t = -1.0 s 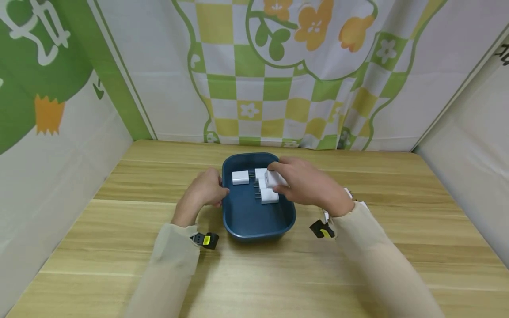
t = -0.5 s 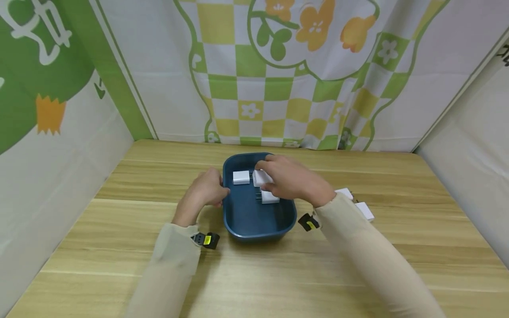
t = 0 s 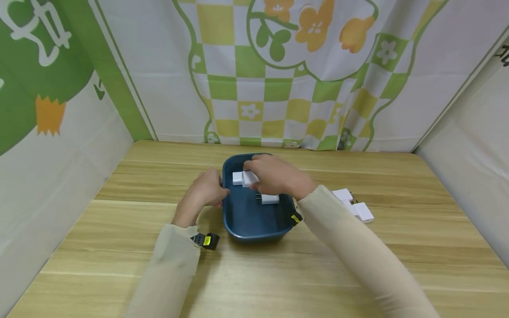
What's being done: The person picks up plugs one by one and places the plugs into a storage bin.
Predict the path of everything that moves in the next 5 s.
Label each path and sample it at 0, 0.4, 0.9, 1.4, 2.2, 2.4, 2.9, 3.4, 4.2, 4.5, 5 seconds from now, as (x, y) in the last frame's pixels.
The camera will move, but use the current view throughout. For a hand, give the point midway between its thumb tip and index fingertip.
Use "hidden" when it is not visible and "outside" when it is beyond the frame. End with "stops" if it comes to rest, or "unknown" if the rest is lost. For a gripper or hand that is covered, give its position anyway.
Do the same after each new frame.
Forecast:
white charger plug: (250, 178) (248, 181) (242, 183) (239, 186) (238, 190) (238, 191) (239, 191) (238, 189) (238, 187) (242, 187) (242, 187)
right hand: (241, 179) (239, 182) (234, 184) (232, 187) (232, 191) (232, 191) (234, 190) (234, 188) (234, 187) (235, 184) (240, 183)

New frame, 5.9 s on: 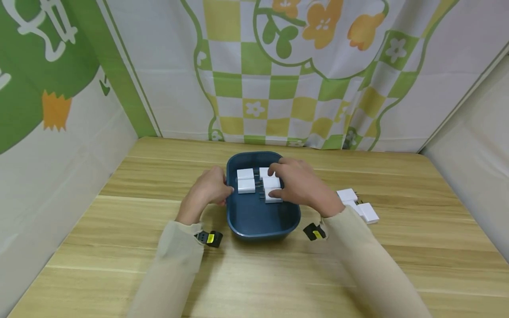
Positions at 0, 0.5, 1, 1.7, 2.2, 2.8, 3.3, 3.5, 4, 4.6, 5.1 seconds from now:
white charger plug: (347, 194) (347, 194) (347, 194) (347, 194) (347, 194) (347, 194) (345, 193) (345, 192) (343, 191) (340, 189) (341, 184)
right hand: (263, 186) (278, 190) (293, 187) (322, 183) (335, 185) (336, 190) (335, 190) (335, 190) (333, 189) (330, 188) (328, 183)

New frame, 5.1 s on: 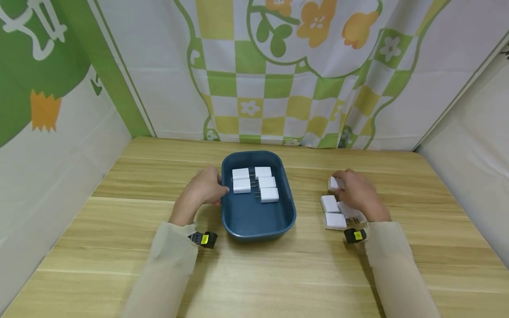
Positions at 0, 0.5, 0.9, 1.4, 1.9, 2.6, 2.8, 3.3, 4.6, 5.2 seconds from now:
white charger plug: (336, 183) (332, 174) (329, 171) (325, 171) (317, 176) (291, 185) (286, 185) (266, 183) (242, 192) (239, 196)
right hand: (324, 183) (322, 173) (319, 170) (313, 170) (305, 175) (282, 185) (276, 185) (256, 184) (234, 192) (232, 197)

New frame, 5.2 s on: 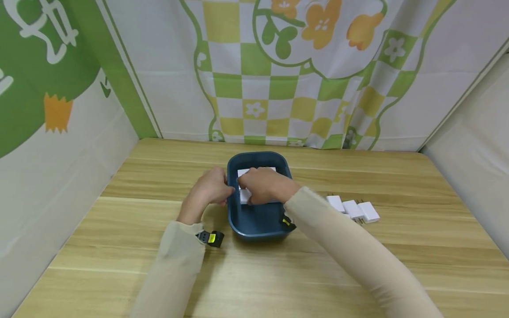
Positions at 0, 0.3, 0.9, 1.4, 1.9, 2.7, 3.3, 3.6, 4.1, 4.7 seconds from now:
right hand: (238, 197) (238, 198) (238, 200) (239, 201) (239, 198) (237, 191) (244, 185) (250, 188) (264, 189) (282, 192)

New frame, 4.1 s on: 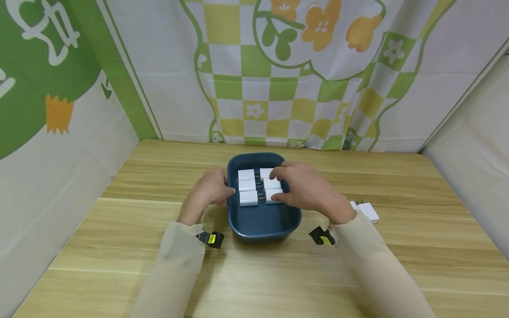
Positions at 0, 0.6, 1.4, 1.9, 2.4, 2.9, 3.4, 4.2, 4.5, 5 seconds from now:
white charger plug: (334, 205) (334, 205) (334, 205) (334, 205) (334, 205) (332, 202) (330, 197) (327, 190) (324, 190) (311, 188)
right hand: (264, 190) (282, 193) (305, 186) (320, 188) (322, 197) (319, 203) (318, 198) (312, 189) (308, 189) (295, 188)

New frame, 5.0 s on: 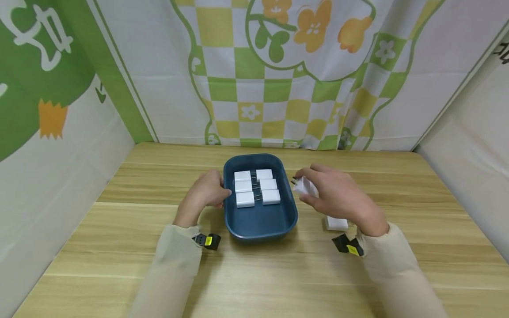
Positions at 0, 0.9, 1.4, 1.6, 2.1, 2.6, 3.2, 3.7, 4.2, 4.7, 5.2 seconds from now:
white charger plug: (305, 187) (271, 197) (269, 203) (269, 205) (268, 209) (271, 212) (271, 213) (270, 211) (269, 210) (271, 208) (273, 209)
right hand: (290, 188) (261, 199) (261, 202) (260, 203) (259, 206) (262, 211) (262, 211) (260, 208) (260, 207) (260, 206) (266, 201)

